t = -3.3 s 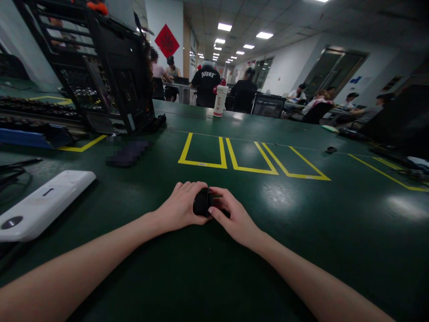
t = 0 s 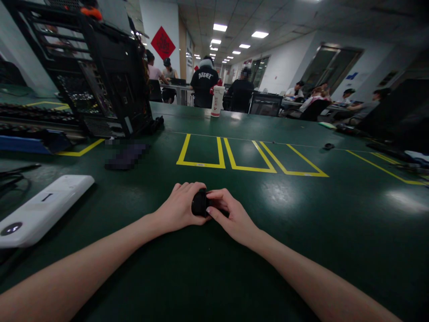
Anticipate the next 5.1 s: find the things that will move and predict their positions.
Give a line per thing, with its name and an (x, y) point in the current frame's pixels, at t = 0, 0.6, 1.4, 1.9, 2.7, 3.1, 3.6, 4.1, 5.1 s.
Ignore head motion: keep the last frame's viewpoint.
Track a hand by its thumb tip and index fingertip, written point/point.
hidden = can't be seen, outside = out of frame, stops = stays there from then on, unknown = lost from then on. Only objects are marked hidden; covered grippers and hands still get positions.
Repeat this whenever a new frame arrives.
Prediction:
right hand: (216, 210)/(212, 199) (216, 210)/(212, 199) (216, 212)/(212, 194) (216, 210)/(213, 193) (216, 215)/(214, 201) (215, 216)/(213, 198) (222, 205)/(221, 193) (212, 206)/(212, 195) (212, 206)/(212, 198)

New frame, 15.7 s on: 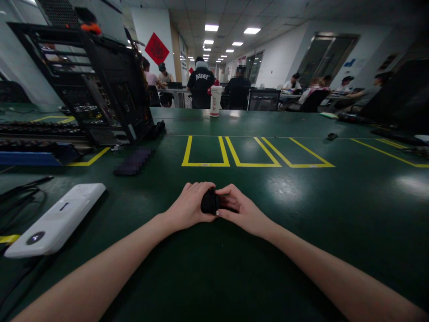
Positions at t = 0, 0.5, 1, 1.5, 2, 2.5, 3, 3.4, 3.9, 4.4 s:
right hand: (225, 214)/(222, 196) (224, 210)/(221, 194) (224, 207)/(220, 193) (224, 205)/(221, 192) (224, 207)/(222, 196) (225, 208)/(222, 198) (225, 210)/(223, 197) (225, 214)/(221, 195) (225, 208)/(220, 193) (225, 208)/(221, 192)

